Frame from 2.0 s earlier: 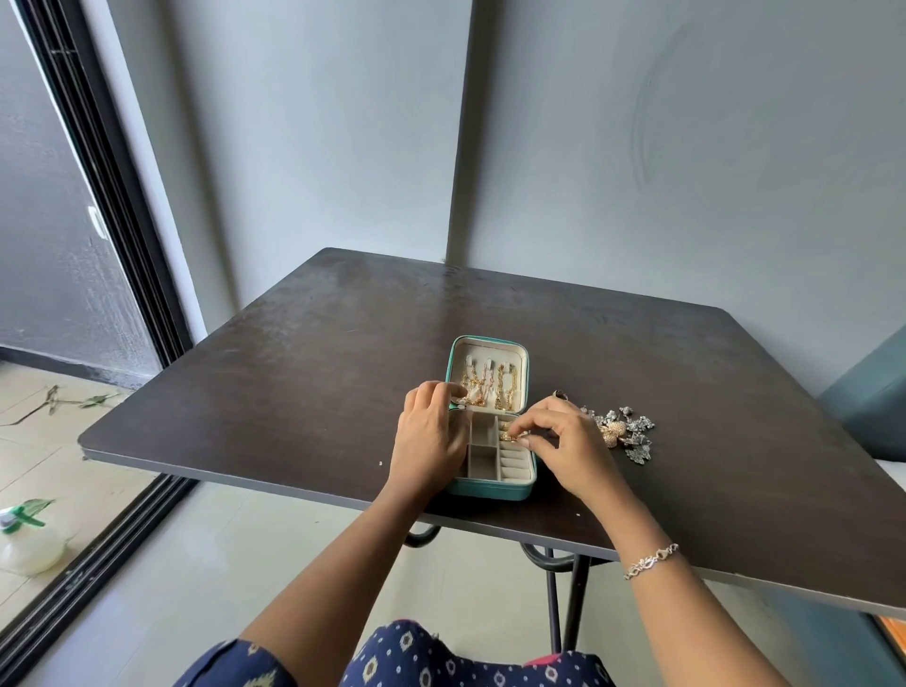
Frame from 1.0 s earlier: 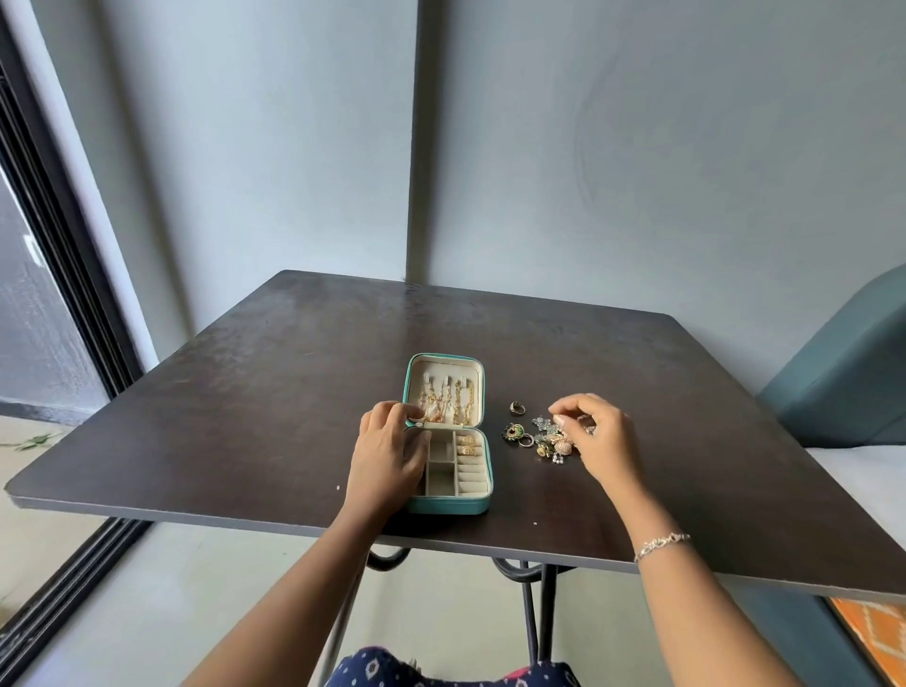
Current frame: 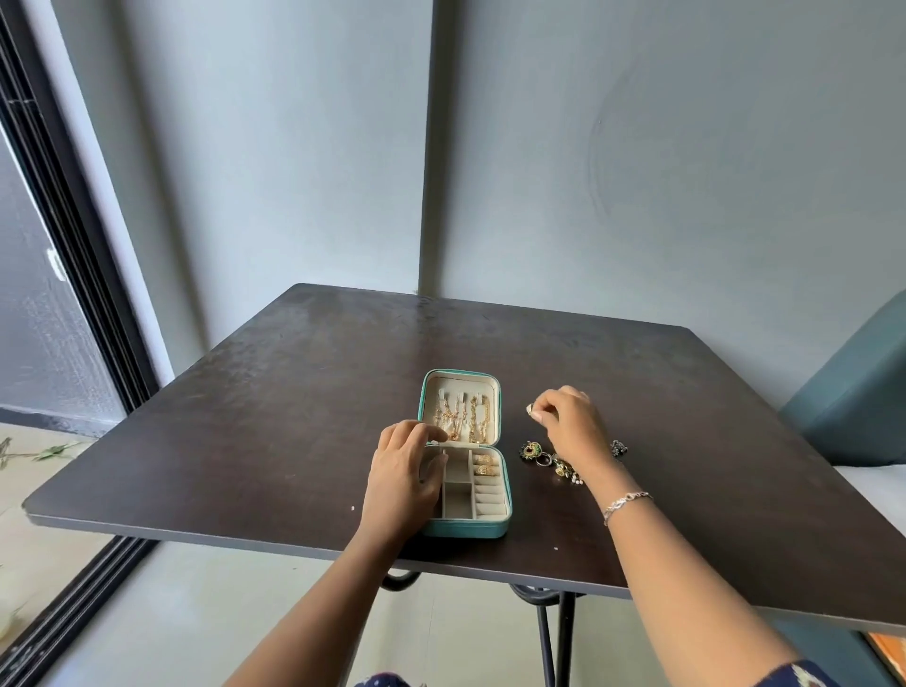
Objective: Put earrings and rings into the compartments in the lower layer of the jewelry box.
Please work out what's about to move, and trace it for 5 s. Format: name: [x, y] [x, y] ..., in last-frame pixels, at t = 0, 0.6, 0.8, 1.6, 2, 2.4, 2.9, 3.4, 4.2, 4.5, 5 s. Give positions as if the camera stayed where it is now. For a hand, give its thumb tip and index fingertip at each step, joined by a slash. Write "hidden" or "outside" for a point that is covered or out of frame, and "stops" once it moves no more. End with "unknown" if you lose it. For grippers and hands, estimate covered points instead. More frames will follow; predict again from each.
gold ring: [531, 409] [458, 447] [460, 449] [457, 448] [460, 454] [464, 457] [491, 464] [486, 476] stops
left hand: [442, 452]/[443, 436] [450, 451]/[451, 442] [454, 455]/[451, 450] [451, 459]/[448, 456] [455, 461]/[449, 461] [459, 466]/[453, 463] [442, 447]/[442, 441] stops
right hand: [537, 408]/[538, 417] [463, 448]/[463, 455] [466, 449]/[465, 455] [467, 454]/[458, 446] [465, 465]/[458, 448] [470, 467]/[464, 451] [496, 468]/[494, 460] [486, 484]/[486, 471] [513, 464]/[489, 462] [483, 475]/[484, 460] [482, 485]/[478, 475]

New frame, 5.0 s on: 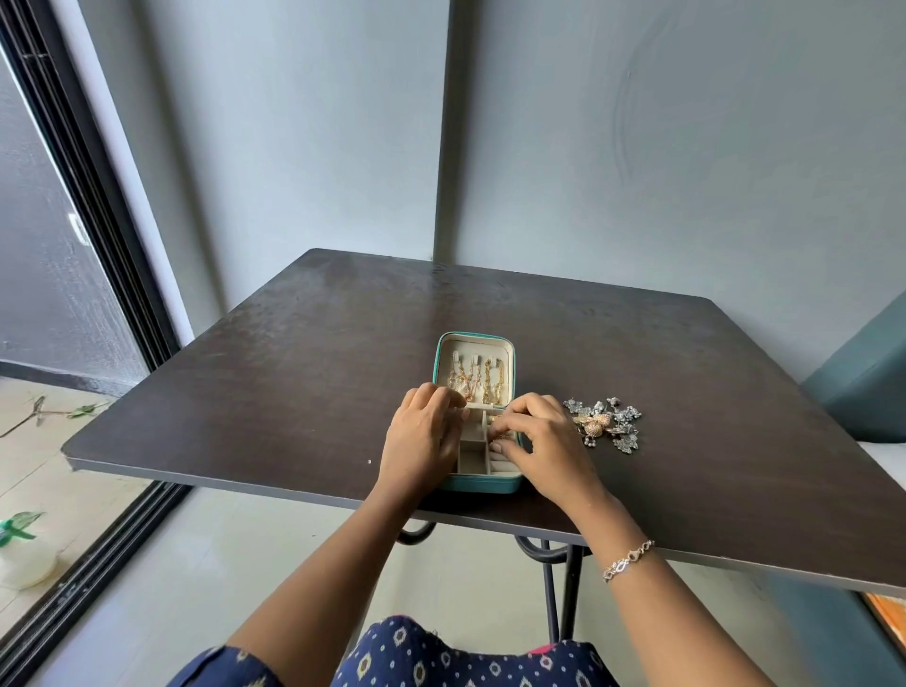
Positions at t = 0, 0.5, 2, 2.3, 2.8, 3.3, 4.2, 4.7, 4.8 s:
silver ring: hidden [557, 423] [552, 425] [509, 405] [476, 416] [501, 418] [504, 448] stops
right hand: [495, 444]/[492, 434] [608, 425]/[596, 417] [549, 437]/[560, 427] [510, 410]/[519, 404] [484, 430]/[482, 417] [502, 419]/[506, 416] [507, 450]/[503, 445] [515, 441]/[508, 439] [525, 435]/[517, 434]

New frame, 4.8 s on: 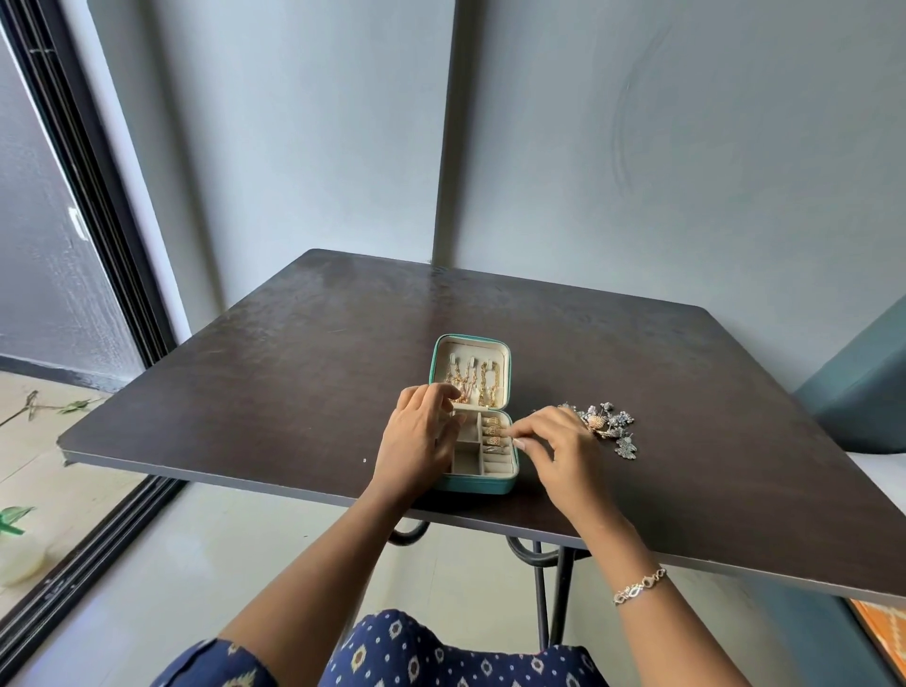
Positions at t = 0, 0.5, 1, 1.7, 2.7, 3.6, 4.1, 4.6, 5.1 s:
gold stone-set ring: hidden hidden hidden hidden [545, 400] [466, 410] [465, 412] [467, 450] [466, 450]
left hand: [458, 414]/[456, 392] [455, 414]/[456, 399] [459, 414]/[455, 405] [460, 414]/[456, 407] [459, 415]/[457, 407] [464, 408]/[457, 420] [464, 413]/[456, 417] stops
right hand: [519, 437]/[511, 436] [569, 425]/[562, 422] [538, 421]/[536, 403] [540, 420]/[538, 417] [544, 401]/[544, 407] [465, 422]/[476, 401] [472, 417]/[464, 405] [472, 422]/[466, 409] [469, 434]/[457, 416]

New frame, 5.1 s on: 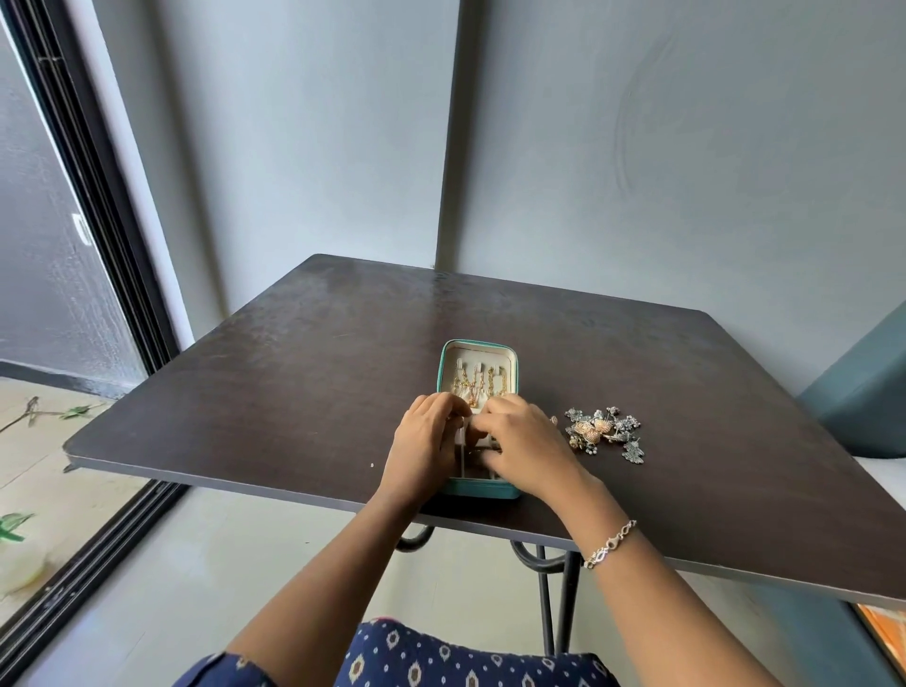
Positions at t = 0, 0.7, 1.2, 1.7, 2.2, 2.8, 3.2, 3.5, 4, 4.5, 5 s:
gold stone-set ring: [474, 455] [486, 409] [476, 419] [474, 419] [472, 418] [498, 437] [503, 456] stops
left hand: [453, 419]/[461, 416] [484, 426]/[469, 419] [465, 423]/[462, 416] [463, 417]/[462, 409] [467, 428]/[464, 426] [455, 412]/[457, 390] [453, 413]/[456, 394] stops
right hand: [477, 438]/[465, 420] [486, 409]/[480, 407] [479, 424]/[478, 419] [479, 421]/[481, 419] [474, 427]/[474, 416] [501, 438]/[498, 435] [504, 461]/[503, 455] [508, 461]/[505, 447] [507, 455]/[506, 451] [502, 463]/[502, 409] [506, 461]/[503, 405]

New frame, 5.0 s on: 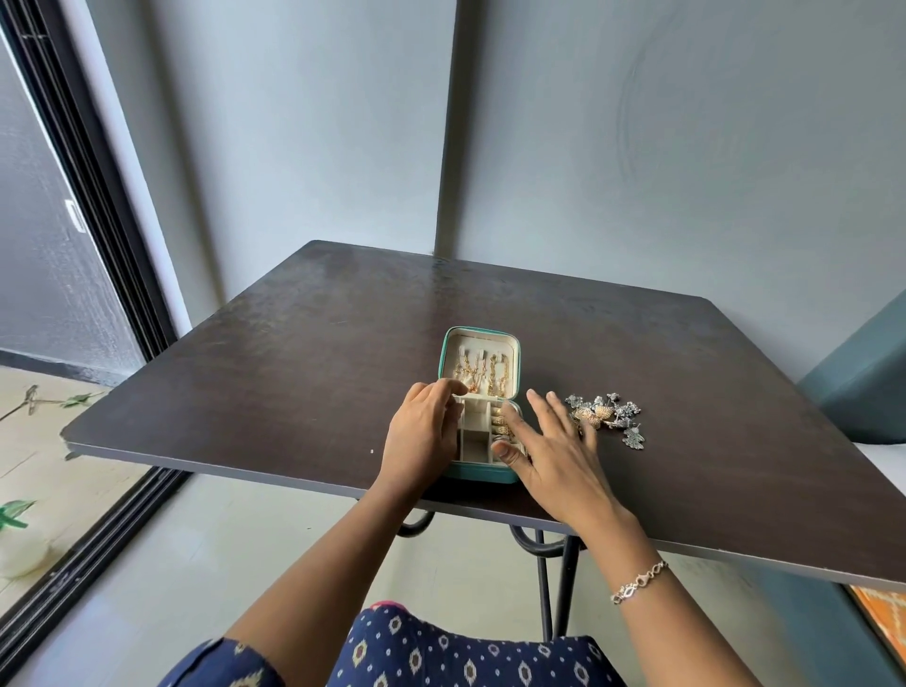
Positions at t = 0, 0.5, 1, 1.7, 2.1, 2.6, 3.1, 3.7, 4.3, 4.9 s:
rose-gold dome earring: [593, 421] [593, 421] [593, 421] [593, 421] [593, 421] [593, 421] [593, 421] [583, 412] [605, 402] [543, 396]
left hand: [456, 399]/[459, 384] [455, 401]/[458, 387] [458, 401]/[460, 386] [457, 402]/[460, 390] [457, 404]/[459, 397] [460, 407]/[460, 401] [460, 409]/[461, 403] [467, 403]/[468, 399] [517, 382]/[524, 381] [534, 394]/[533, 378]
right hand: [506, 447]/[504, 391] [506, 421]/[503, 390] [501, 428]/[505, 410] [504, 445]/[506, 431] [504, 451]/[504, 432] [634, 429]/[634, 423] [596, 405]/[590, 401] [580, 410]/[575, 406] [599, 385]/[595, 381] [538, 388]/[533, 384]

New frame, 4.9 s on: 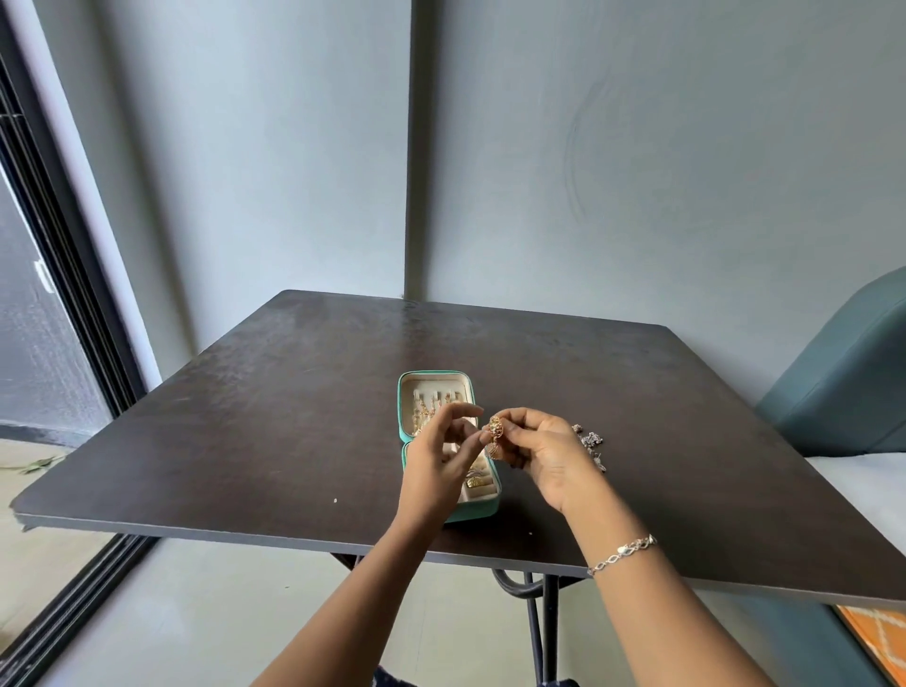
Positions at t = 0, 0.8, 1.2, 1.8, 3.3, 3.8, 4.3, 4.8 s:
rose-gold dome earring: [495, 433] [471, 447] [460, 444] [455, 443] [454, 446] [452, 445] [450, 440] [425, 432]
rose-gold dome earring: [564, 444] [564, 444] [564, 444] [565, 449] [472, 447] [468, 449] [464, 445] [447, 459]
left hand: [490, 431]/[487, 416] [476, 447]/[474, 445] [460, 446]/[474, 429] [450, 441]/[464, 430] [454, 441]/[463, 421] [464, 447]/[460, 435] [458, 444]/[454, 433] [423, 420]/[425, 410]
right hand: [497, 425]/[490, 421] [570, 428]/[564, 421] [579, 463]/[567, 441] [563, 461]/[560, 459] [475, 428]/[465, 433] [465, 427]/[459, 432] [469, 437]/[468, 424] [453, 452]/[455, 441]

